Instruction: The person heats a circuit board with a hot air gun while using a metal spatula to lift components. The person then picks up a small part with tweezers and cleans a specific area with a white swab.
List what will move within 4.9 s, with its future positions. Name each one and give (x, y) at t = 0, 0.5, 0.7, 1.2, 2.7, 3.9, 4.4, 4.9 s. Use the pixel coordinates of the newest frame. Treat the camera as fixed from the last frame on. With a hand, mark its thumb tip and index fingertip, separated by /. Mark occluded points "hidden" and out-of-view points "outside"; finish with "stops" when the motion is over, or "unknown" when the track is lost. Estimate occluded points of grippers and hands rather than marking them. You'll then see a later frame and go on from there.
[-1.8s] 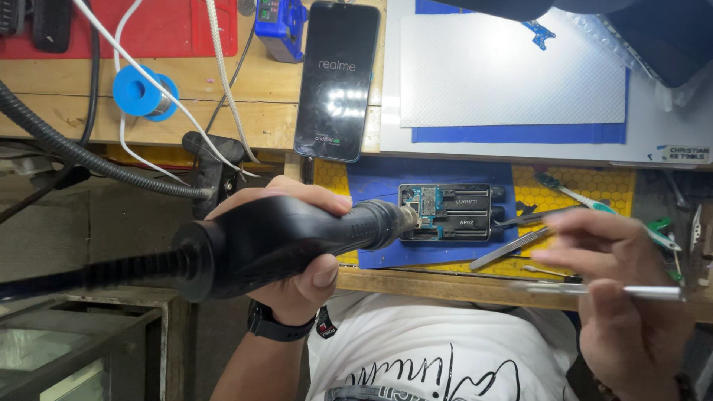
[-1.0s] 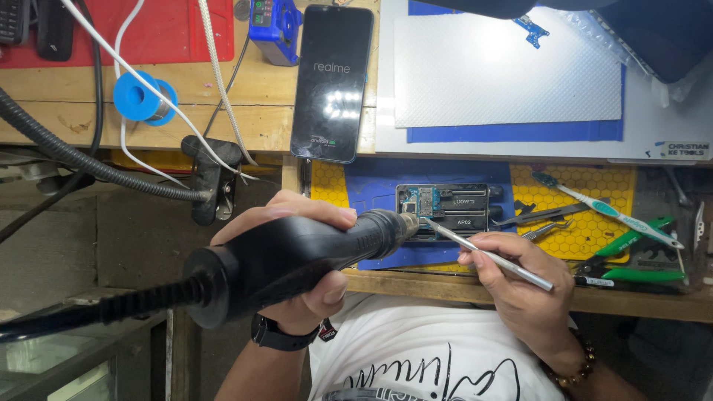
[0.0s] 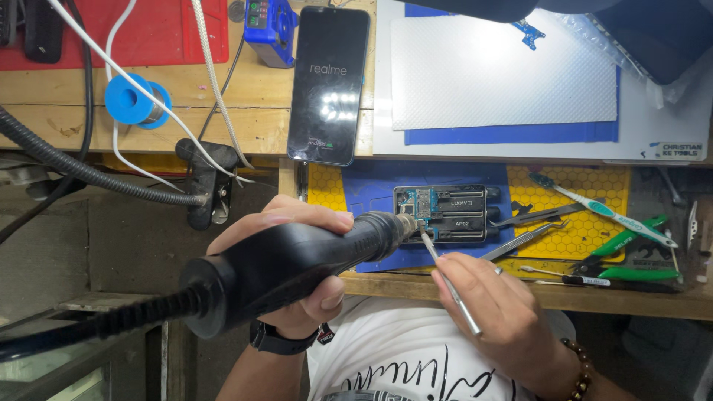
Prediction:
black hot air gun: (296, 265) (294, 263) (292, 263) (291, 261) (292, 260) (269, 280) (266, 290) (285, 286)
silver metal spatula knife: (452, 286) (456, 284) (465, 276) (480, 261) (476, 232) (472, 227) stops
left hand: (345, 295)/(275, 210) (344, 295)/(272, 211) (341, 296)/(273, 209) (341, 286)/(298, 216) (344, 286)/(303, 215) (314, 308)/(250, 233) (311, 313)/(249, 243) (331, 312)/(263, 233)
right hand: (437, 281)/(442, 261) (439, 281)/(444, 260) (450, 274)/(454, 258) (473, 263)/(467, 250) (491, 237)/(487, 228) (484, 231)/(480, 222) stops

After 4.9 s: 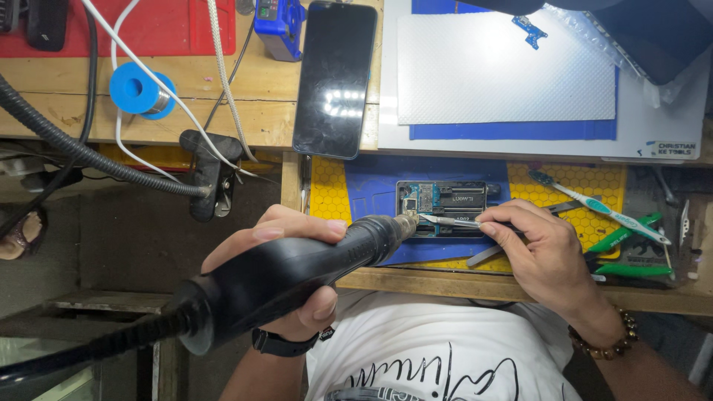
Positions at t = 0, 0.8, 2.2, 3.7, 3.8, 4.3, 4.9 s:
black hot air gun: (290, 278) (274, 266) (266, 270) (241, 280) (240, 280) (242, 275) (242, 268)
silver metal spatula knife: (474, 225) (475, 226) (474, 227) (458, 232) (458, 232) (462, 229) (445, 231)
small metal shield plate: (410, 209) (410, 209) (407, 210) (412, 210) (412, 210) (414, 209) (393, 220)
left hand: (336, 305)/(269, 225) (319, 293)/(247, 212) (320, 296)/(243, 217) (297, 305)/(225, 230) (298, 305)/(226, 230) (300, 304)/(225, 226) (299, 300)/(207, 218)
right hand: (486, 226)/(482, 220) (486, 233)/(486, 224) (489, 231)/(486, 225) (468, 239)/(469, 230) (467, 240)/(469, 230) (471, 238)/(474, 228) (451, 238)/(453, 229)

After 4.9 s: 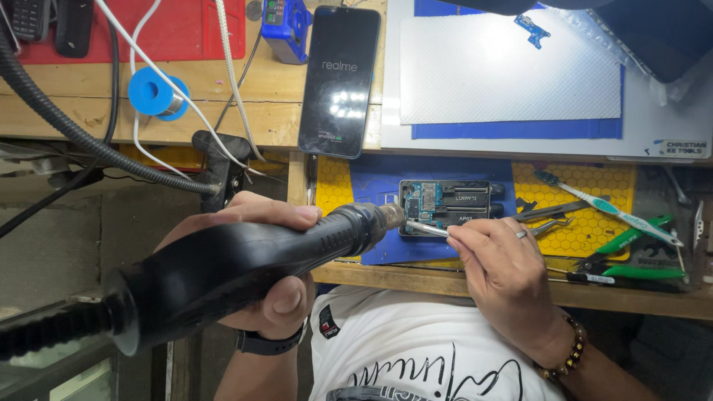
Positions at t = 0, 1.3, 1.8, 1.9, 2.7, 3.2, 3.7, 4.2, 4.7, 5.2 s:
black hot air gun: (239, 267) (260, 252) (1, 196) outside hidden hidden hidden hidden hidden hidden
silver metal spatula knife: (448, 234) (518, 245) (519, 225) (521, 235) (505, 248) (504, 259) (466, 237) (452, 237) (480, 238) (496, 213)
black holder with circuit board: (446, 207) (446, 207) (446, 207) (446, 207) (446, 207) (446, 207) (426, 244) (422, 256) (435, 253) (448, 218)
left hand: (293, 299)/(208, 219) (294, 285)/(246, 204) (57, 157)/(28, 162) (42, 99)/(6, 101) outside outside (122, 360)/(101, 222) (386, 311)/(385, 293) (442, 279)/(451, 234) (430, 218)/(457, 206)
right hand: (453, 242)/(455, 232) (514, 249)/(519, 234) (516, 229)/(522, 218) (520, 239)/(528, 229) (509, 254)/(517, 243) (502, 262)/(510, 250) (450, 268)/(461, 196) (445, 266)/(449, 202) (429, 268)/(481, 207) (438, 239)/(507, 179)

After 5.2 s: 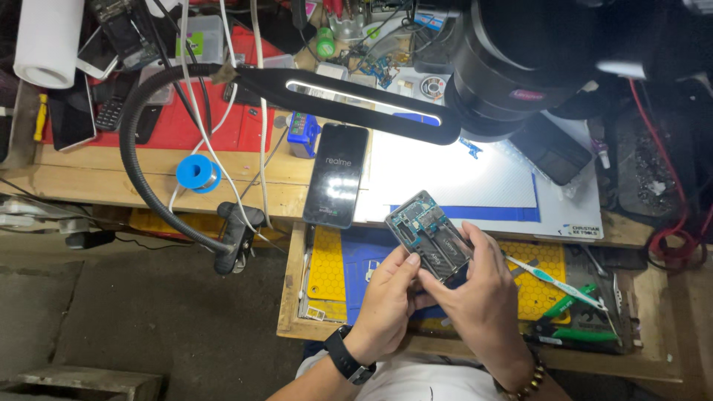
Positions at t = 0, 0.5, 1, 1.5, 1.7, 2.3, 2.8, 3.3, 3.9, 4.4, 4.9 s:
silver metal spatula knife: (461, 245) (464, 276) (447, 278) (460, 277) (483, 258) (510, 241) (470, 243) (460, 244) (475, 244) (541, 276) (454, 301)
black holder with circuit board: (430, 237) (418, 245) (402, 245) (391, 242) (384, 241) stops
left hand: (415, 255)/(434, 247) (391, 250)/(410, 234) (399, 280)/(373, 238) (382, 273)/(364, 240) (370, 269)/(355, 238) (369, 272)/(352, 241) (368, 272)/(352, 240) (368, 275)/(352, 243) (368, 274)/(352, 243) (370, 277)/(354, 244) (366, 279)/(347, 243)
right hand: (421, 269)/(465, 220) (439, 285)/(443, 262) (423, 287)/(414, 270) (442, 285)/(435, 270) (485, 267)/(470, 244) (497, 244)/(488, 224) (452, 239)/(451, 227) (442, 239)/(443, 227) (455, 235)/(453, 224) (519, 269)/(519, 260) (455, 310)/(444, 285)

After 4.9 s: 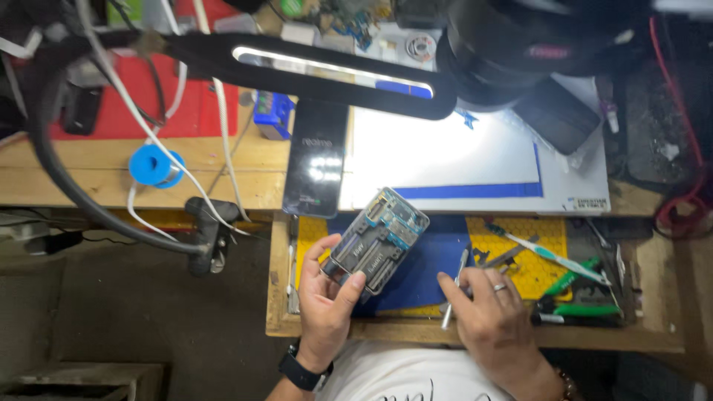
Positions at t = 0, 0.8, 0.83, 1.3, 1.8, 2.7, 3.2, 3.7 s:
silver metal spatula knife: (455, 290) (431, 265) stops
white cotton swab: (517, 321) (517, 321) (517, 321) (517, 321) (517, 325) (514, 332) (581, 265) (596, 262)
left hand: (360, 277)/(337, 238) (358, 270)/(337, 229) (359, 271)/(336, 230) (361, 267)/(339, 228) (360, 267)/(340, 230) stops
right hand: (456, 301)/(444, 276) (583, 282)/(586, 270) (585, 283)/(588, 274) (547, 330)/(552, 319) (535, 336)/(528, 321) (513, 340)/(517, 336) (606, 268)/(602, 250) (621, 265)/(609, 258)

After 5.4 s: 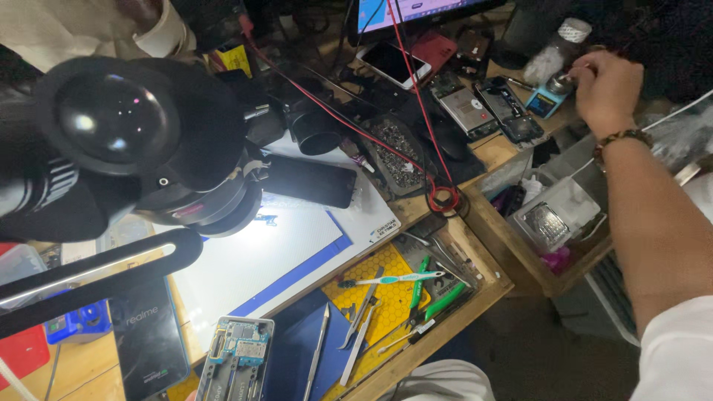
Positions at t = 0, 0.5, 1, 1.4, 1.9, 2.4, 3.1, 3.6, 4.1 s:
black holder with circuit board: hidden hidden (265, 336) (236, 378) (239, 385) stops
white cotton swab: (570, 76) (559, 79) (435, 195) (289, 330) (272, 348) (268, 350) (267, 349) (270, 349) (276, 346)
right hand: (580, 72)/(578, 73) (575, 77)/(571, 84) (509, 155)/(502, 159) (305, 329)/(297, 328) (280, 348)/(279, 339) (279, 349)/(278, 340) (277, 352)/(276, 343) (280, 346)/(280, 340) (280, 345)/(280, 339)

